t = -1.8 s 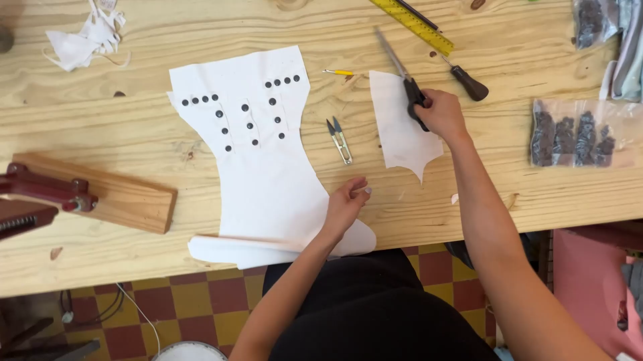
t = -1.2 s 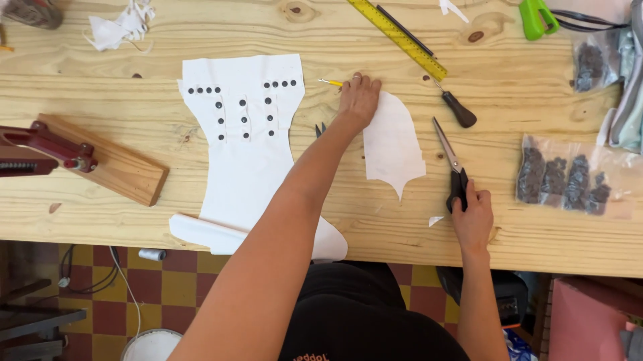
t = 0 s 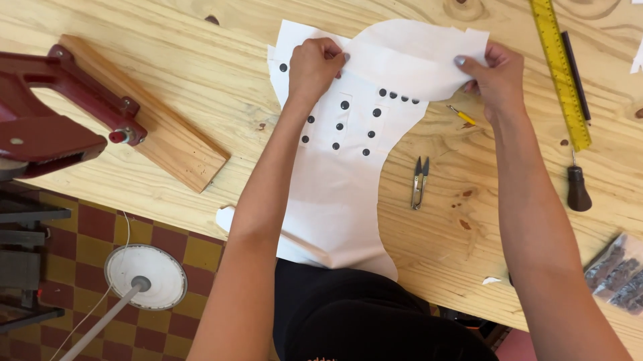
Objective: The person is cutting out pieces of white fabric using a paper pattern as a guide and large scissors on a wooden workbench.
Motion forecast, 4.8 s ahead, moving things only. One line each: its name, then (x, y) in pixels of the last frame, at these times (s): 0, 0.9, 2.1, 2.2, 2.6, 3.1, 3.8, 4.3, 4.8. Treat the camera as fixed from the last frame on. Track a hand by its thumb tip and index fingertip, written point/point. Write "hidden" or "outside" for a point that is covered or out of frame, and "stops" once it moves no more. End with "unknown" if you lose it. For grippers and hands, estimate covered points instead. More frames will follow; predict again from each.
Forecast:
large black-handled scissors: hidden hidden hidden hidden (538, 245) (538, 245) (538, 245) (539, 245) (456, 313)
curved white fabric scrap: (414, 60) (421, 54) (415, 57) (450, 79) (506, 215) (471, 211) stops
left hand: (341, 57)/(342, 66) (344, 59)/(340, 66) (343, 64)/(338, 71) (376, 90)/(366, 95) (507, 181)/(496, 177) (471, 152)/(472, 151) (427, 266)/(437, 256) (427, 254)/(429, 240) (422, 268)/(439, 262)
right hand: (457, 58)/(463, 57) (466, 63)/(485, 51) (479, 64)/(491, 62) (515, 104)/(525, 98) (484, 268)/(493, 266) (489, 274)/(489, 279) (519, 244)/(530, 241) (521, 280)/(558, 278) (456, 338)/(448, 343)

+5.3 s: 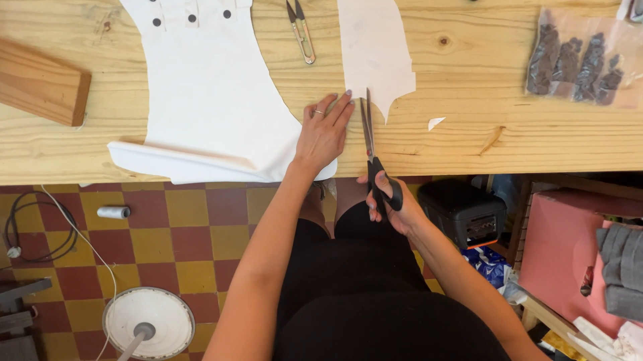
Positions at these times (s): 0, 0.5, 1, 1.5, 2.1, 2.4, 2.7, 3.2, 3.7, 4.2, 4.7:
large black-handled scissors: (372, 156) (369, 146) (365, 141) (364, 141) (364, 142) (364, 142) (365, 143) (365, 128) (365, 123) stops
right hand: (380, 168)/(361, 180) (366, 161)/(358, 172) (358, 155)/(358, 171) (356, 155)/(355, 171) (355, 157)/(355, 172) (354, 158)/(357, 173) (358, 156)/(357, 171) (363, 140)/(358, 157) (363, 135)/(356, 153) (358, 133)/(356, 151) (354, 134)/(357, 152)

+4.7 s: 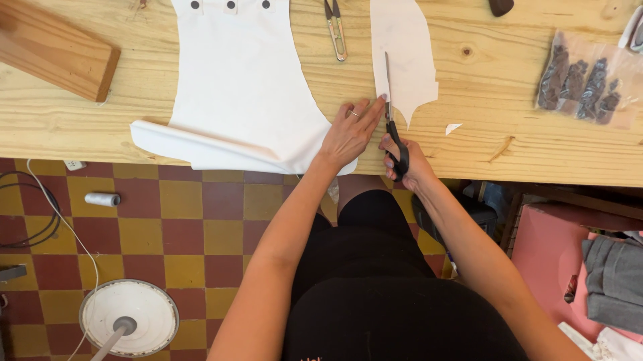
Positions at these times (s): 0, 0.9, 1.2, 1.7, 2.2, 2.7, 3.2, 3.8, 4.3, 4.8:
large black-handled scissors: (389, 119) (393, 99) (392, 99) (391, 85) (392, 84) (391, 67) (389, 57) (389, 53) (454, 67) (478, 86)
curved white fabric scrap: (404, 55) (406, 56) (406, 57) (407, 57) (407, 55) (408, 50) (408, 45) (408, 42) (408, 62) (408, 62)
narrow white fabric strip: hidden hidden hidden hidden hidden hidden hidden hidden (374, 53) (371, 67)
left hand: (367, 122)/(384, 105) (368, 121)/(385, 105) (368, 121)/(384, 106) (369, 121)/(384, 109) (368, 122)/(382, 110) (366, 122)/(383, 106) (367, 120)/(381, 104) (368, 121)/(384, 104) (366, 115)/(373, 111) (373, 13)/outside
right hand: (382, 131)/(380, 148) (387, 108)/(383, 128) (384, 110)/(384, 129) (383, 91)/(382, 116) (382, 94)/(384, 116) (381, 72)/(387, 99) (382, 60)/(384, 82) (376, 66)/(390, 83) (458, 101)/(470, 74) (485, 126)/(493, 97)

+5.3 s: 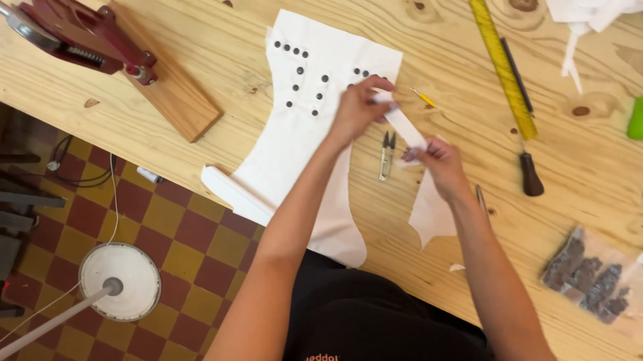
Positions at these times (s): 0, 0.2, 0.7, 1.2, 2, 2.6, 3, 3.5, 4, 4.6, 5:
narrow white fabric strip: (403, 124) (382, 88) (372, 55) (371, 62) (423, 75) (426, 78) (429, 73) outside (387, 15) (388, 64) (388, 64)
left hand: (393, 105)/(395, 87) (344, 71)/(343, 65) (333, 39)/(327, 38) (322, 42)/(323, 37) (360, 68)/(352, 47) (387, 91)/(369, 53) (391, 95)/(382, 49) (329, 45)/(326, 19) (361, 19)/(358, 21) (344, 50)/(334, 49) (339, 49)/(333, 51)
right hand: (409, 151)/(411, 149) (408, 98)/(409, 104) (397, 65)/(403, 68) (409, 69)/(414, 71) (473, 84)/(476, 86) (477, 86)/(481, 88) (474, 71)/(477, 72) outside outside (420, 69)/(427, 72) (421, 68)/(431, 72)

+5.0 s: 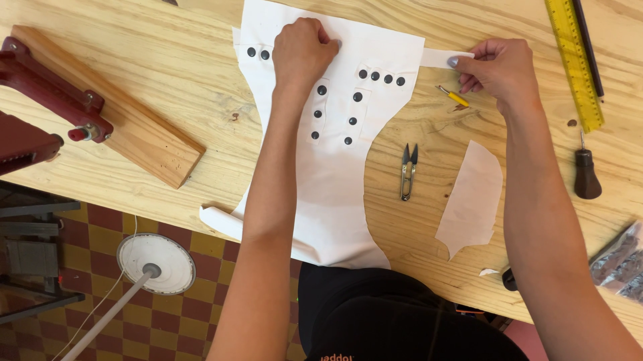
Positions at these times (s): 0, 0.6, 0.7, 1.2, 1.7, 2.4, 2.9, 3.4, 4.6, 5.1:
large black-handled scissors: (508, 279) (508, 279) (508, 279) (508, 279) (508, 279) (508, 279) (508, 279) (531, 252) (424, 149) (418, 138)
left hand: (332, 45)/(325, 49) (334, 38)/(321, 50) (334, 38)/(321, 49) (334, 36)/(320, 44) (335, 38)/(320, 47) (367, 75)/(369, 46) (368, 78)/(373, 40) (275, 88)/(284, 66) (409, 93)/(418, 60) (406, 89)/(420, 57)
right hand: (450, 61)/(464, 67) (452, 64)/(471, 76) (452, 65)/(471, 77) (450, 69)/(464, 85) (455, 59)/(472, 79) (384, 95)/(404, 59) (556, 252)/(551, 239) (514, 275)/(540, 251) (403, 153)/(399, 167) (395, 142)/(400, 164)

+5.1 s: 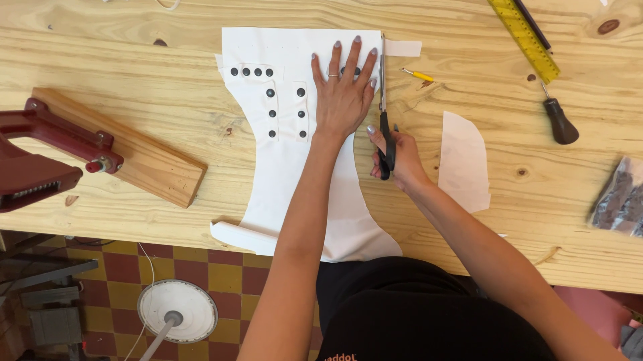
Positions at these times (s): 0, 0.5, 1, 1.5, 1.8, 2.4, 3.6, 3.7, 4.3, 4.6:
large black-handled scissors: (384, 112) (452, 85) (513, 102) (525, 128) stops
curved white fabric scrap: (465, 160) (465, 160) (465, 160) (465, 160) (465, 160) (465, 160) (471, 173) (473, 173) stops
narrow white fabric strip: (366, 48) (349, 47) (365, 78) (446, 197) (463, 179) (459, 175) (459, 178) (458, 176) (461, 172) (459, 169)
left hand: (370, 80)/(375, 50) (313, 60)/(312, 35) (352, 84)/(356, 81) (428, 173)/(433, 163) (451, 145)/(455, 147) (444, 137)/(452, 140) (457, 131)/(456, 127) (452, 145)/(449, 135) (446, 123)/(448, 117) (445, 136)/(442, 129)
right hand: (370, 126)/(380, 146) (441, 115)/(458, 91) (513, 139)/(533, 95) (452, 220)/(438, 223) (461, 210)/(449, 219) (462, 202)/(464, 207) (493, 204)/(493, 199) (491, 205)/(505, 196) (480, 203)/(484, 194) (468, 194)/(476, 193)

